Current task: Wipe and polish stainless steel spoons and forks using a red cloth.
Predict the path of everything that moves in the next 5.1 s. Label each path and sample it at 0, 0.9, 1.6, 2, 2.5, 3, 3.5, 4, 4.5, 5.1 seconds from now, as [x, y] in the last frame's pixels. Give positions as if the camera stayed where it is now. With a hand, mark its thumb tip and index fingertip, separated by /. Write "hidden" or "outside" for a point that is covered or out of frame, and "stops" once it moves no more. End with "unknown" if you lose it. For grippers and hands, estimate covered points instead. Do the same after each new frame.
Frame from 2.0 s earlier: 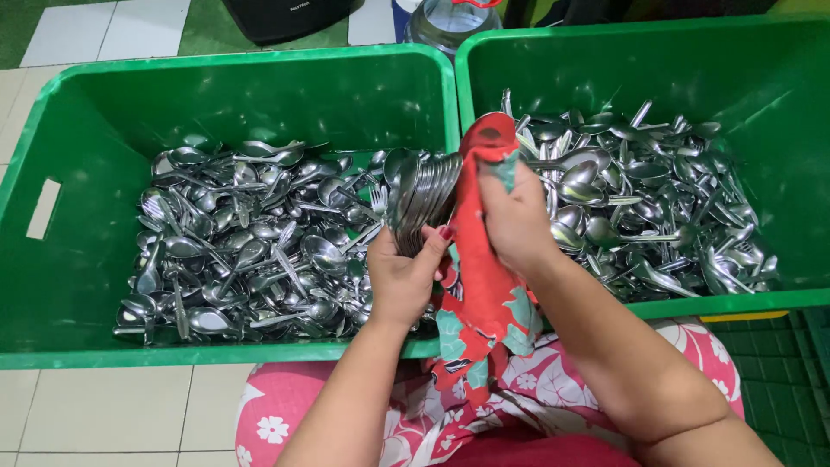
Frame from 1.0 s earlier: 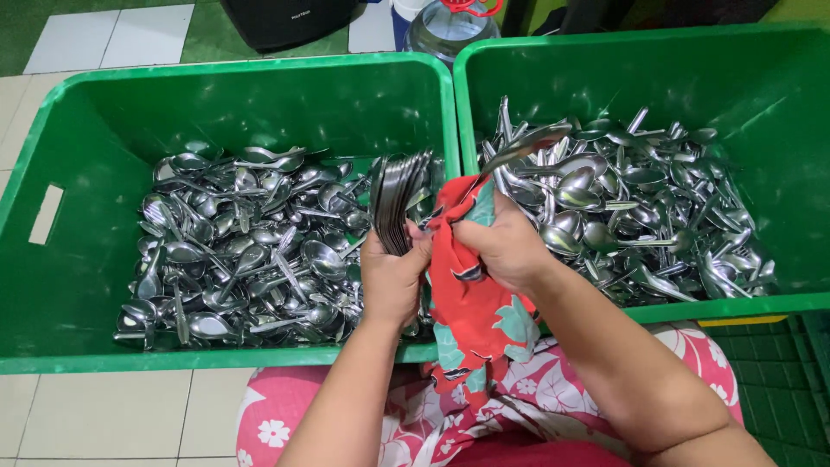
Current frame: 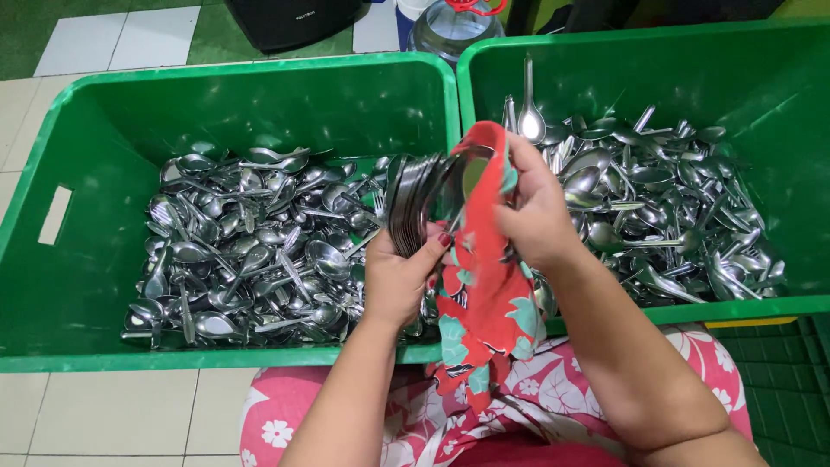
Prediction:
red floral cloth: [488, 266] [480, 285] [493, 279] [487, 277] [474, 285] [489, 278] [471, 289] [504, 264] [486, 283] [486, 279]
stack of steel spoons: [412, 201] [419, 198] [420, 198] [422, 200] [416, 197] [420, 198] [394, 195] [403, 198] [423, 211] [436, 210]
steel soup spoon: [464, 171] [478, 168] [477, 188] [480, 174] [485, 162] [520, 138] [527, 138] hidden hidden hidden
steel soup spoon: hidden hidden hidden hidden hidden hidden hidden [415, 171] [469, 170] [484, 149]
left hand: [449, 233]/[443, 233] [449, 236]/[444, 244] [451, 239]/[443, 242] [451, 239]/[445, 247] [433, 229]/[429, 245] [450, 236]/[435, 241] [418, 236]/[416, 227] [427, 226]/[443, 220] [452, 235]/[450, 244] [453, 245]/[449, 255]
right hand: [477, 202]/[479, 137] [460, 211]/[471, 186] [509, 158]/[494, 179] [510, 175]/[486, 196] [466, 204]/[472, 211] [485, 184]/[487, 180] [458, 221]/[454, 198] [538, 149]/[527, 155] [476, 183]/[473, 165] [467, 200]/[472, 162]

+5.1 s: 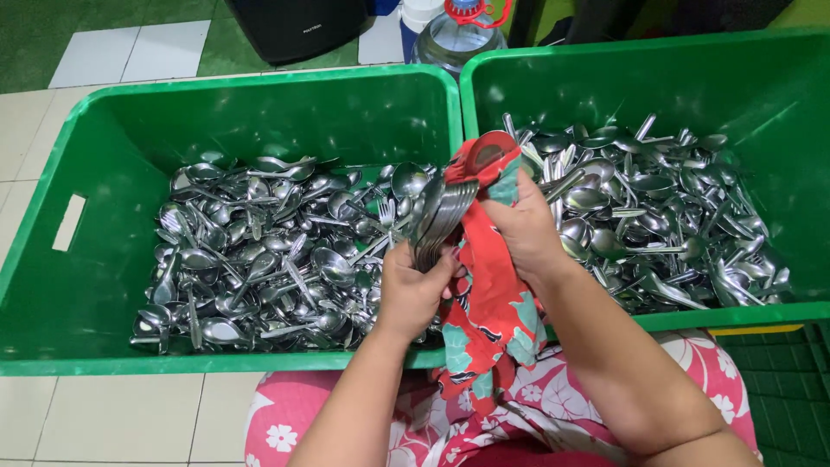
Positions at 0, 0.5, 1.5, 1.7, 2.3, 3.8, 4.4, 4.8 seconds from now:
red floral cloth: [488, 285] [498, 281] [480, 301] [479, 298] [474, 295] [653, 314] [602, 332] [602, 326]
stack of steel spoons: [438, 218] [438, 216] [429, 215] [417, 209] [406, 207] [361, 199] stops
steel soup spoon: [485, 158] [506, 160] [472, 158] [490, 158] [487, 152] hidden hidden hidden
left hand: [455, 252]/[452, 262] [461, 251]/[456, 261] [447, 246]/[444, 254] [437, 234]/[439, 244] [437, 231]/[426, 238] [395, 221]/[387, 230] stops
right hand: [469, 208]/[473, 170] [480, 186]/[499, 155] [460, 202]/[453, 203] [463, 197]/[464, 203] [457, 206]/[463, 198] [679, 419]/[601, 408] [575, 195]/[606, 170] [594, 188]/[599, 174]

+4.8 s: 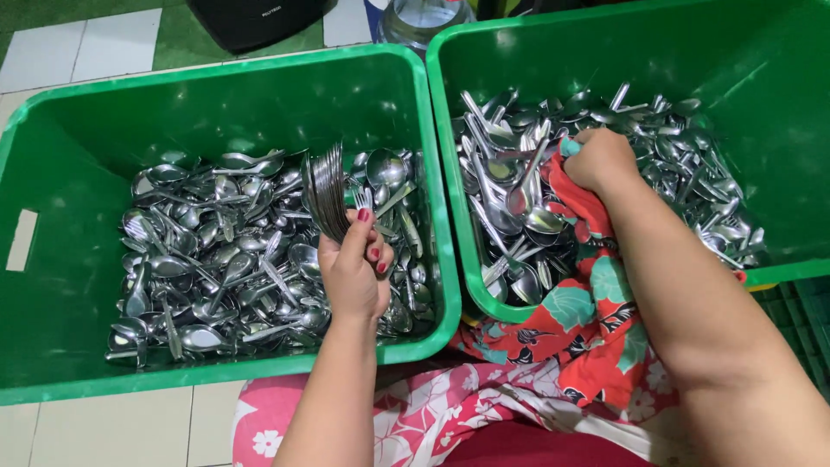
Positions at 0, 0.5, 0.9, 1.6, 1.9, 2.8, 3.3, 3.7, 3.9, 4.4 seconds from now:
red floral cloth: [586, 298] [576, 258] [461, 263] [433, 232] [437, 243] [445, 254] [441, 245] [460, 240] [451, 242] [432, 275]
stack of steel spoons: [327, 195] [342, 194] [343, 189] [303, 171] [339, 178] [359, 187] [357, 181] [358, 180] [360, 180] [325, 181]
steel soup spoon: hidden hidden hidden [302, 142] [353, 149] [386, 130] [403, 120] [409, 140] [407, 133] [390, 124]
left hand: [365, 211]/[361, 220] [370, 220]/[377, 211] [367, 211]/[382, 207] [336, 197]/[357, 184] [368, 202]/[371, 202] [390, 211]/[393, 219] [386, 213]/[385, 214] [390, 208]/[389, 211] [391, 209]/[389, 213] [361, 205]/[358, 209]
right hand: [571, 162]/[576, 146] [560, 118]/[558, 115] [396, 137]/[369, 131] [374, 159]/[340, 172] [394, 179]/[360, 133] [392, 142]/[394, 117] [390, 143]/[396, 111] [430, 104]/[433, 123] [431, 109]/[423, 123] [355, 177]/[350, 177]

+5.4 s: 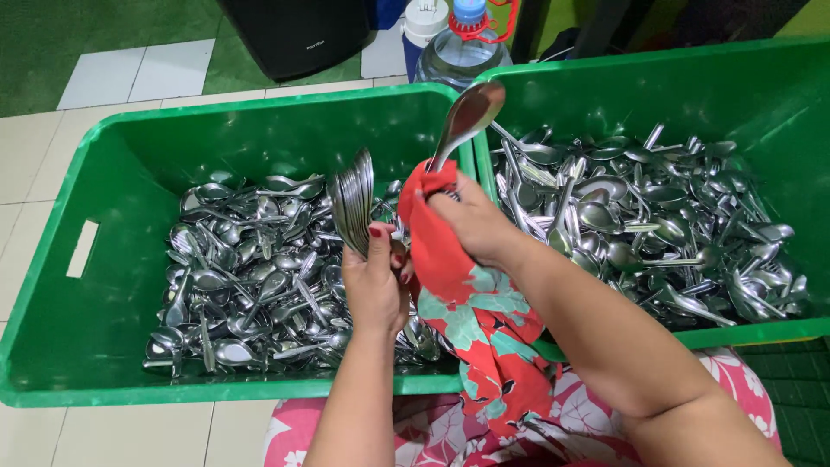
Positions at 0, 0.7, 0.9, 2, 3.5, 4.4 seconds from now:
red floral cloth: [469, 296] [468, 281] [471, 289] [482, 279] [472, 291] [474, 289]
stack of steel spoons: [353, 205] [383, 204] [398, 209] [389, 211] [379, 213] [371, 212]
steel soup spoon: [467, 119] [562, 226] stops
steel soup spoon: hidden [414, 178] [417, 173] [459, 159] [437, 167] [461, 132]
left hand: [379, 220]/[389, 229] [387, 225]/[417, 228] [405, 229]/[424, 239] [419, 229]/[414, 237] [418, 235]/[412, 245] [415, 228]/[401, 236]
right hand: [431, 204]/[423, 196] [441, 181]/[415, 161] [427, 203]/[432, 169] [460, 156]/[452, 153] [453, 181]/[444, 190] [443, 190]/[444, 185]

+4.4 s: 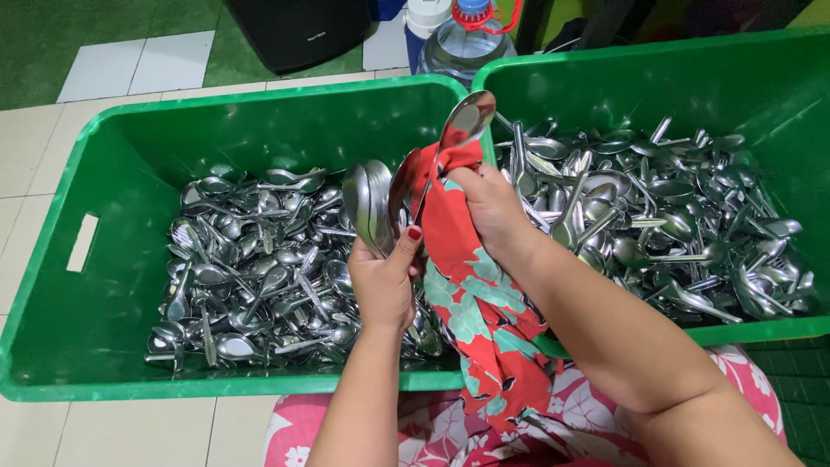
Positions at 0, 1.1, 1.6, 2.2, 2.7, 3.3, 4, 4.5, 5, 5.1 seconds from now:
red floral cloth: [475, 285] [486, 272] [473, 286] [475, 285] [471, 287] [483, 279] [471, 309] [472, 285] [468, 299] [470, 297]
stack of steel spoons: [371, 208] [362, 204] [383, 207] [384, 208] [381, 207] [390, 205] [362, 209] [378, 207] [360, 209] [353, 208]
steel soup spoon: [463, 126] [556, 109] [546, 197] stops
steel soup spoon: [403, 184] [388, 176] [421, 171] [443, 155] [434, 150] [456, 150] [420, 161] [466, 123] [443, 122] [449, 119]
left hand: [415, 223]/[401, 232] [375, 214]/[397, 220] [408, 222]/[410, 231] [422, 225]/[414, 234] [417, 225]/[411, 234] [428, 227]/[422, 233] [398, 228]/[392, 232] [415, 224]/[407, 234] [399, 221]/[392, 228] [383, 216]/[389, 230]
right hand: [444, 185]/[445, 180] [491, 161]/[491, 152] [420, 200]/[420, 169] [445, 167]/[440, 159] [415, 208]/[425, 175] [457, 145]/[456, 158] [405, 209]/[405, 215] [442, 176]/[446, 182] [418, 214]/[411, 203] [424, 198]/[421, 194]

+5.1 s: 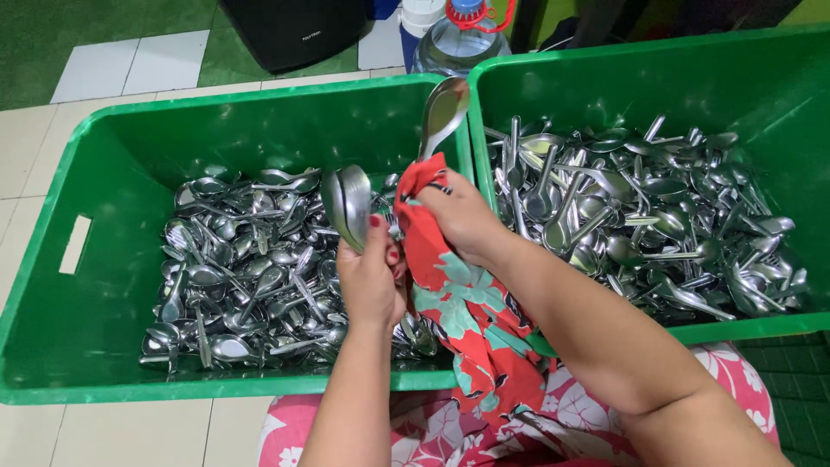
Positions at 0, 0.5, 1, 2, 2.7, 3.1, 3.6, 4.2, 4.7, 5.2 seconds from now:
red floral cloth: [464, 296] [466, 279] [474, 286] [471, 280] [473, 283] [466, 289] [471, 278] [463, 294] [468, 277] [466, 277]
stack of steel spoons: [348, 208] [388, 207] [413, 215] [381, 198] [391, 198] [369, 195] [387, 193] [359, 200] [355, 194] [349, 195]
steel soup spoon: hidden hidden [416, 169] [431, 154] [448, 155] [425, 158] [439, 158] [412, 162] [465, 122] [471, 121]
left hand: [377, 216]/[384, 229] [371, 220]/[398, 254] [422, 234]/[434, 249] [413, 221]/[405, 236] [413, 224]/[409, 237] [402, 223]/[401, 237] [411, 225]/[409, 238] [384, 220]/[386, 238] [390, 217]/[391, 236] [401, 219]/[391, 241]
right hand: [418, 198]/[415, 193] [450, 147]/[413, 208] [428, 173]/[423, 170] [419, 193]/[419, 161] [446, 170]/[438, 192] [407, 210]/[409, 191] [429, 171]/[431, 158] [408, 199]/[402, 191] [439, 172]/[448, 178] [442, 173]/[452, 174]

